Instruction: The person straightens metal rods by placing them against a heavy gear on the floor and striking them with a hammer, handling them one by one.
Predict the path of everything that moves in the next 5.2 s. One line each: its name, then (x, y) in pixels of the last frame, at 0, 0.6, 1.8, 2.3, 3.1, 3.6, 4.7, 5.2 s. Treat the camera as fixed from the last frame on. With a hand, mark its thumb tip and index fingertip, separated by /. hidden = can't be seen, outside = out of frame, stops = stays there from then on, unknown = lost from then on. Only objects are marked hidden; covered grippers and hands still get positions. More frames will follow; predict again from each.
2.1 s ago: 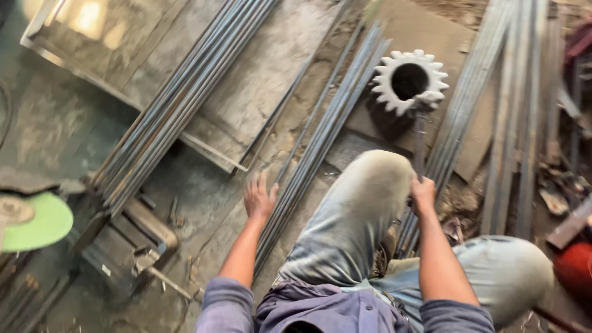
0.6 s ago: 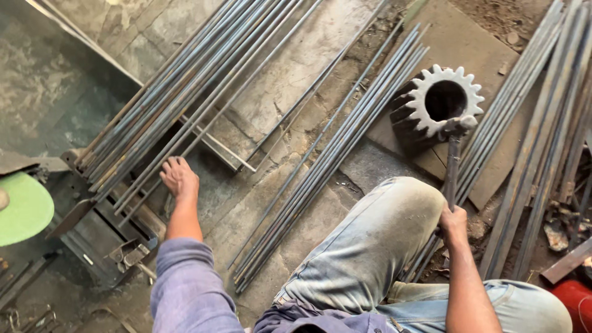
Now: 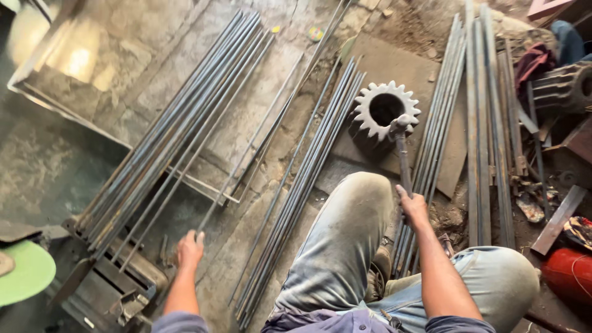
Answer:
ball-peen hammer: (403, 157) (397, 163) (390, 142) (392, 137) (394, 158) (401, 111) (393, 175) (392, 207)
thin steel rod: (239, 165) (299, 163) (486, 117) (468, 113) (371, 93) (371, 102) (378, 145) (383, 144)
left hand: (205, 230)/(196, 228) (256, 239)/(255, 246) (493, 150)/(514, 170) (443, 156)/(463, 177) (335, 157)/(333, 162) (338, 158)/(335, 163) (312, 210)/(309, 211) (310, 207)/(304, 213)
right hand: (398, 187)/(401, 204) (393, 193)/(397, 209) (391, 188)/(405, 178) (394, 192)/(400, 193) (390, 194)/(395, 194) (402, 147)/(397, 160) (389, 208)/(394, 219) (396, 239)/(402, 236)

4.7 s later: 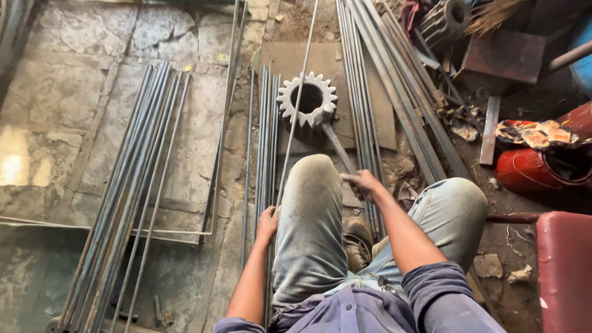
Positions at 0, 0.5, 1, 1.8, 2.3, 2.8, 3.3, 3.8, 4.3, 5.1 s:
ball-peen hammer: (337, 146) (351, 174) (354, 178) (354, 178) (354, 178) (354, 178) (354, 178) (354, 178) (354, 178) (351, 153)
thin steel rod: (295, 120) (296, 116) (298, 100) (298, 100) (298, 100) (298, 100) (298, 100) (302, 88) (292, 66) (319, 40)
left hand: (280, 205)/(279, 209) (276, 204)/(275, 212) (222, 149)/(212, 157) (222, 141)/(202, 141) (237, 149)/(218, 144) (214, 134)/(211, 147) (255, 162)/(236, 154) (281, 195)/(278, 192) (283, 155)/(288, 166) (318, 56)/(342, 62)
right hand: (342, 174)/(351, 181) (363, 199)/(367, 194) (303, 236)/(292, 238) (229, 298)/(230, 277) (239, 275)/(233, 258) (260, 271)/(257, 260) (250, 288)/(254, 280) (274, 246)/(262, 240) (357, 151)/(355, 154) (344, 186)/(346, 183)

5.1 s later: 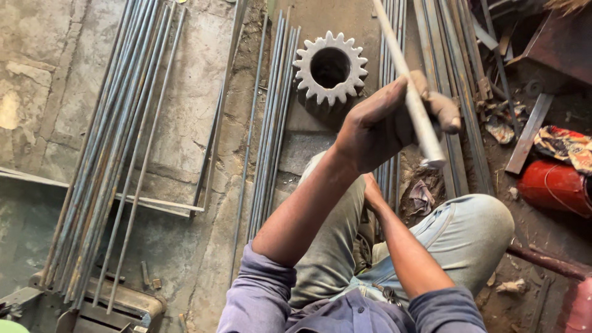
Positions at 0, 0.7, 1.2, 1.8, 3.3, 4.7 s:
ball-peen hammer: (370, 149) (375, 124) (339, 82) (348, 63) (362, 156) (359, 177)
thin steel rod: (396, 51) (302, 97) (289, 113) (286, 132) hidden (422, 64)
left hand: (392, 80)/(424, 97) (273, 186)/(275, 185) (246, 231)/(248, 241) (237, 262)/(240, 279) outside (409, 118)/(441, 110)
right hand: (355, 182)/(357, 177) (372, 152)/(367, 158) (346, 103)/(354, 86) (355, 89)/(358, 81) (367, 185)/(370, 172) (358, 186)/(362, 169)

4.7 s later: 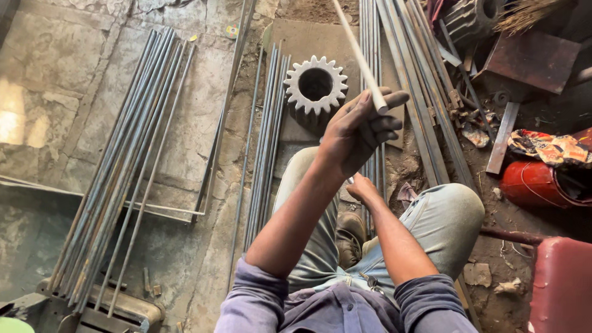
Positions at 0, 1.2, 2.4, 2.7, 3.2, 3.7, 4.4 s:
ball-peen hammer: (351, 179) (353, 132) (331, 118) (329, 116) (329, 112) (341, 120) (320, 90)
thin steel rod: (354, 44) (295, 89) (301, 97) (328, 71) (339, 59) (299, 87) (289, 124)
left hand: (362, 95)/(388, 89) (276, 180)/(280, 188) (294, 170)/(308, 174) (335, 112)/(355, 112) (340, 78)/(365, 98) (285, 146)/(287, 150) (248, 224)/(250, 227)
right hand: (349, 186)/(352, 171) (349, 153)/(351, 156) (341, 143)/(347, 132) (346, 141)/(349, 135) (351, 139)/(349, 147) (351, 140)/(347, 157) (335, 109)/(338, 120)

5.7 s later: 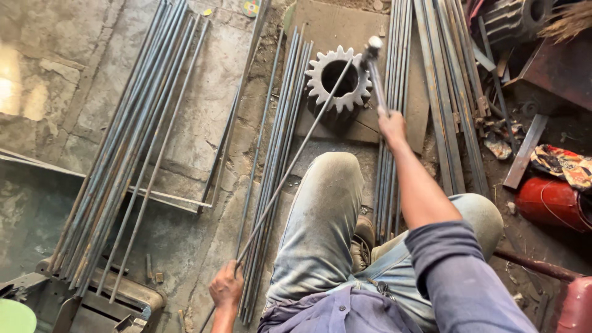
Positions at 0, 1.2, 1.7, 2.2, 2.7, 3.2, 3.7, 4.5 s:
ball-peen hammer: (377, 85) (376, 119) (379, 118) (385, 112) (389, 132) (383, 171) (393, 185) (402, 188)
thin steel rod: (282, 183) (270, 156) hidden hidden hidden hidden hidden hidden
thin steel rod: (160, 155) (160, 155) (160, 155) (160, 155) (173, 166) (212, 134) (244, 141) (316, 94)
left hand: (240, 264)/(236, 263) (263, 231)/(249, 217) (264, 225)/(251, 216) (161, 215)/(126, 215) (163, 229)/(130, 228) (188, 230)/(180, 241) (248, 256)/(251, 271) (298, 202)/(293, 197)
right hand: (379, 108)/(381, 118) (384, 146)/(392, 152) (386, 145)/(392, 152) (393, 140)/(396, 151) (395, 150)/(388, 164) (378, 178)/(375, 177) (393, 185)/(413, 165) (395, 182)/(399, 175)

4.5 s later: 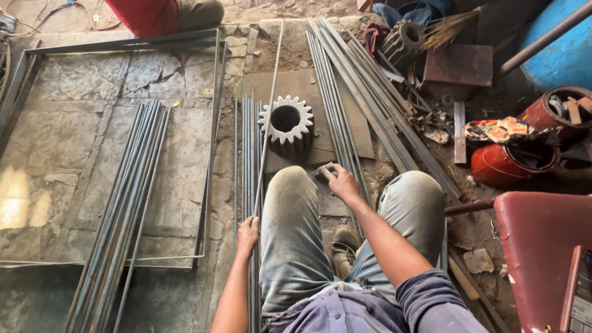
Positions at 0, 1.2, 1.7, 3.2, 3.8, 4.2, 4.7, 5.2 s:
ball-peen hammer: (333, 176) (323, 182) (327, 198) (304, 138) (291, 130) (300, 141) (315, 93) (303, 112)
thin steel rod: (266, 134) (283, 78) (269, 88) (250, 127) (274, 100) (259, 115) (270, 146) (267, 188)
left hand: (258, 216)/(255, 214) (281, 96)/(298, 98) (262, 111)/(282, 112) (245, 194)/(250, 203) (269, 109)/(284, 115) (260, 151)/(267, 159) (250, 245)/(253, 253) (241, 286)/(242, 299)
right hand: (324, 171)/(329, 167) (319, 177)/(319, 176) (320, 189)/(320, 187) (313, 159)/(319, 166) (313, 151)/(312, 150) (311, 163)/(318, 170) (321, 125)/(320, 137) (314, 124)/(321, 136)

